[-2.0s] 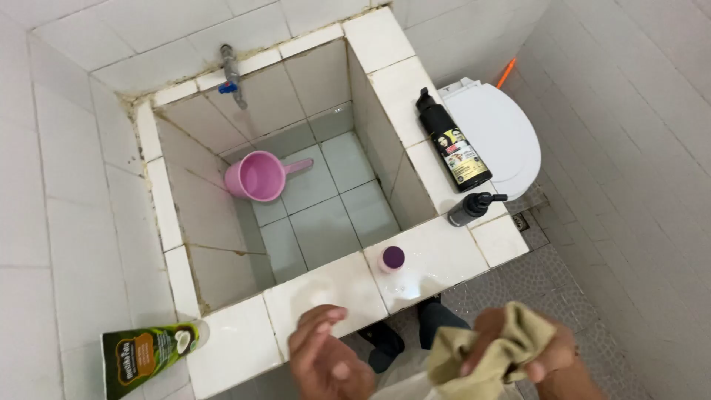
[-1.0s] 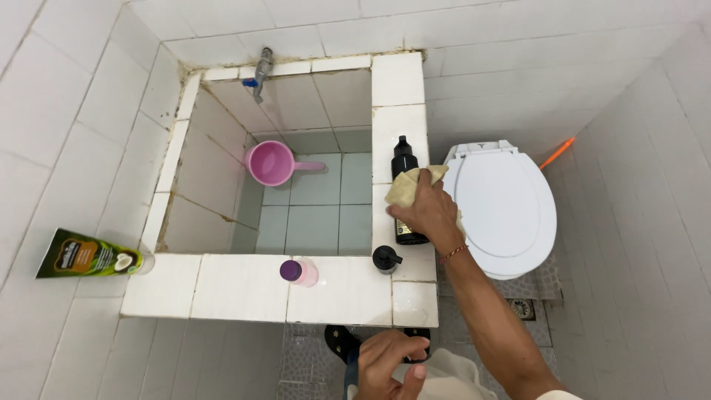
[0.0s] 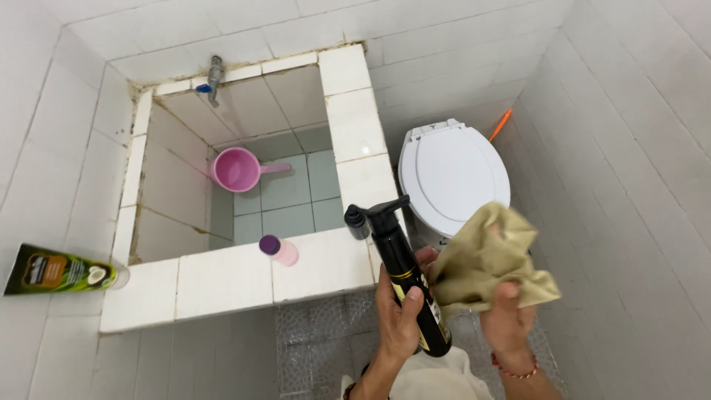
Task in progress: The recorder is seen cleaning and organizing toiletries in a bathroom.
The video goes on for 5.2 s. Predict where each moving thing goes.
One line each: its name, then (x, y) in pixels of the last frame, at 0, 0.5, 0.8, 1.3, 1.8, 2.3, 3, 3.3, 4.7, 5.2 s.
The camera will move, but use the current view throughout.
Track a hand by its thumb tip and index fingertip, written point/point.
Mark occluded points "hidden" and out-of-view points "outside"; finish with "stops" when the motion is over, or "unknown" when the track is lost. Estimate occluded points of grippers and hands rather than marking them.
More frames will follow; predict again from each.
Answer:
black shampoo pump bottle with yellow label: (409, 283) (312, 398) outside outside outside outside outside outside outside (266, 357)
khaki cleaning cloth: (491, 264) (366, 368) (343, 392) outside outside outside outside outside (379, 372) (354, 345)
dark translucent pump lock clip: hidden hidden hidden hidden hidden outside outside outside (339, 380) (307, 340)
left hand: (420, 282)/(413, 249) (347, 372)/(345, 337) outside/(311, 368) outside outside outside outside outside outside/(317, 344) (296, 385)/(292, 327)
right hand: (494, 281)/(482, 245) (384, 395)/(354, 362) outside/(349, 341) (265, 399)/(275, 389) outside outside/(333, 398) outside outside/(285, 391) (386, 341)/(366, 320) (360, 295)/(333, 303)

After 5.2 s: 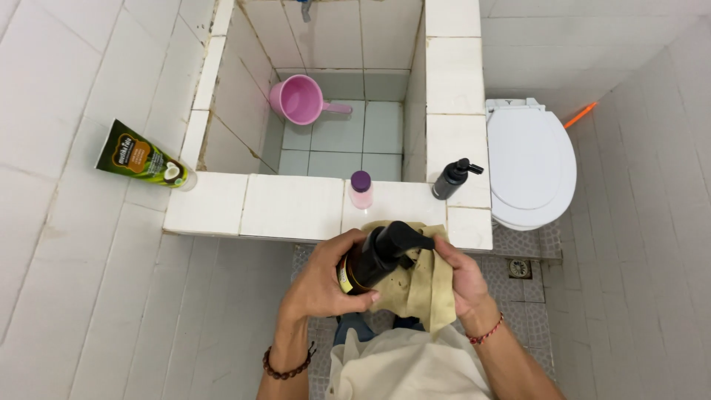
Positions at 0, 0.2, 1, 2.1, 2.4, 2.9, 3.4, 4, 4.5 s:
black shampoo pump bottle with yellow label: (367, 264) (336, 250) (290, 215) (227, 223) (240, 244) (273, 278) (249, 256) (310, 269) (307, 251)
khaki cleaning cloth: (420, 283) (403, 269) (335, 244) (336, 248) (336, 258) (294, 245) (364, 257) (338, 245) (424, 249)
dark translucent pump lock clip: (405, 261) (370, 248) (303, 212) (273, 217) stops
left hand: (375, 301)/(378, 246) (348, 281)/(350, 233) (311, 213)/(291, 201) (216, 215)/(245, 190) (228, 241)/(266, 211) (301, 284)/(295, 241) (216, 253)/(294, 194) (303, 268)/(336, 232) (285, 239)/(322, 203)
right hand: (439, 238)/(407, 238) (429, 233)/(394, 230) (347, 234)/(329, 225) (360, 242)/(342, 226) (362, 267)/(340, 243) (290, 306)/(280, 244) (406, 288)/(385, 230) (315, 287)/(315, 245) (485, 281)/(456, 213)

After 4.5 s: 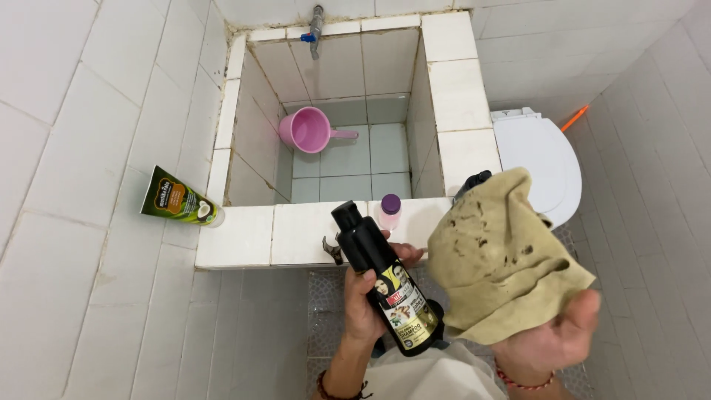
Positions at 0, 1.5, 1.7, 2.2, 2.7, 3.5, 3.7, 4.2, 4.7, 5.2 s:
black shampoo pump bottle with yellow label: (386, 281) (445, 332) (438, 320) (425, 311) (426, 298) (428, 276) (430, 263) (378, 260) (456, 262) (402, 275)
khaki cleaning cloth: (502, 261) (549, 244) (468, 236) (469, 243) (438, 268) (452, 266) (462, 255) (438, 258) (372, 240) (346, 229)
left hand: (366, 273)/(387, 233) (450, 342)/(474, 308) (447, 323)/(467, 313) (434, 310)/(452, 284) (435, 284)/(397, 228) (416, 266)/(416, 199) (408, 259)/(407, 205) (384, 289)/(392, 259) (361, 286)/(392, 239) (359, 263)/(344, 222)
right hand: (579, 283)/(524, 223) (567, 260)/(541, 211) (470, 273)/(472, 246) (530, 250)/(496, 235) (478, 309)/(456, 258) (429, 276)/(428, 247) (443, 255)/(433, 241) (484, 230)/(440, 227) (428, 307)/(420, 241) (400, 306)/(400, 254)

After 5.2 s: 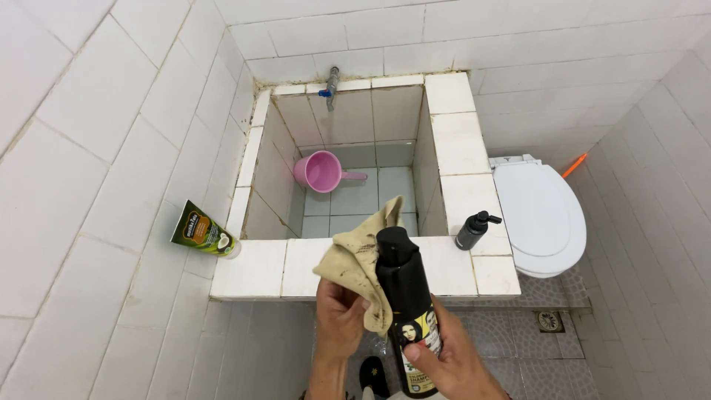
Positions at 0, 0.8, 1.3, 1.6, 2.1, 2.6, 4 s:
black shampoo pump bottle with yellow label: (409, 313) (415, 313) (418, 322) (406, 322) (445, 289) (403, 302) (273, 367)
khaki cleaning cloth: (358, 264) (405, 276) (398, 274) (387, 289) (361, 288) (363, 309) (263, 346)
dark translucent pump lock clip: (340, 289) (340, 289) (340, 289) (340, 289) (340, 289) (340, 289) (323, 290)
left hand: (368, 297)/(356, 258) (432, 285)/(415, 263) (392, 291)/(410, 258) (414, 297)/(403, 273) (317, 286)/(351, 266) (381, 329)/(396, 295) (270, 358)/(267, 328)
right hand: (406, 344)/(408, 293) (403, 342)/(421, 306) (434, 327)/(407, 339) (398, 341)/(406, 310) (443, 310)/(443, 293) (407, 314)/(404, 289) (326, 309)/(330, 270)

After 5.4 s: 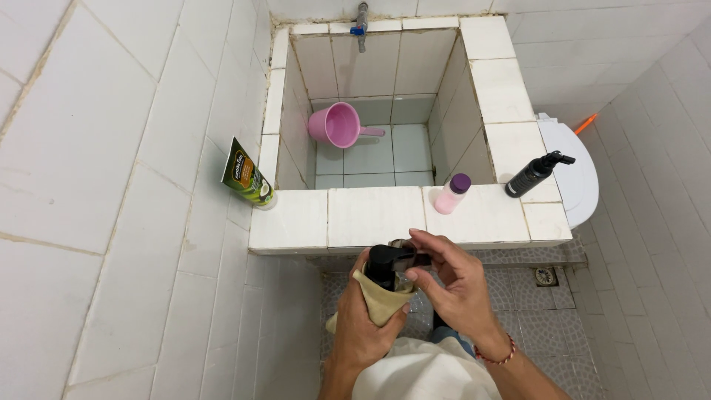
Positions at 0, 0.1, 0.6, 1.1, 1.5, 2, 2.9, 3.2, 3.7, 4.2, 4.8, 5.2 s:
black shampoo pump bottle with yellow label: (384, 278) (385, 278) (389, 279) (387, 278) (388, 279) (395, 283) (406, 290) (411, 291) (412, 292) stops
khaki cleaning cloth: (378, 300) (378, 301) (383, 303) (383, 302) (380, 301) (388, 306) (395, 312) (399, 315) (401, 318) stops
dark translucent pump lock clip: (411, 254) (411, 256) (417, 263) (422, 256) (429, 263) (429, 268) (444, 279) (447, 282) (451, 283) hidden hidden hidden
left hand: (405, 305)/(369, 249) (406, 305)/(369, 248) (409, 309)/(371, 247) (411, 307)/(374, 248) (404, 304)/(369, 246) (413, 308)/(378, 248) (416, 322)/(393, 258) (419, 322)/(399, 259) (420, 325)/(401, 258) (422, 330)/(406, 258) (424, 337)/(406, 262) (424, 328)/(406, 262)
right hand: (406, 274)/(410, 234) (409, 277)/(411, 236) (413, 282)/(406, 245) (418, 275)/(415, 239) (439, 248)/(423, 248) (444, 259)/(416, 256) (428, 303)/(410, 271) (425, 303)/(408, 274) (432, 306)/(414, 272) (438, 311)/(419, 277) stops

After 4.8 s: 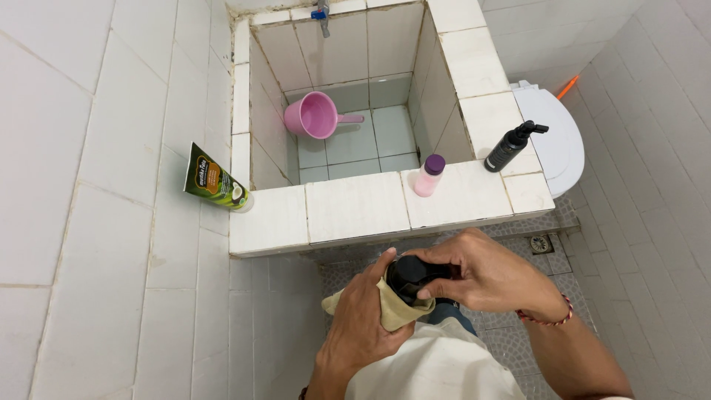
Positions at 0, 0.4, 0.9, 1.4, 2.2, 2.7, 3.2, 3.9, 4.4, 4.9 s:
black shampoo pump bottle with yellow label: (404, 284) (400, 282) (405, 287) (404, 285) (340, 281) (337, 259) (331, 251) (327, 231) (351, 164) (240, 185)
khaki cleaning cloth: (394, 311) (390, 309) (394, 315) (395, 313) (316, 250) (320, 244) (307, 250) (304, 238) (266, 259) (257, 249)
left hand: (413, 322)/(388, 250) (411, 314)/(386, 250) (414, 320)/(386, 249) (414, 322)/(392, 253) (306, 275)/(323, 228) (293, 258)/(315, 229) (308, 261)/(325, 235) (348, 254)/(340, 223) (256, 257)/(271, 238) (250, 231)/(243, 206)
right hand: (421, 300)/(397, 265) (419, 295)/(396, 260) (432, 299)/(404, 257) (414, 300)/(398, 270) (495, 212)/(401, 215) (355, 320)/(360, 245) (344, 305)/(352, 253) (348, 278)/(345, 235) (350, 230)/(349, 192) (267, 232)/(249, 182)

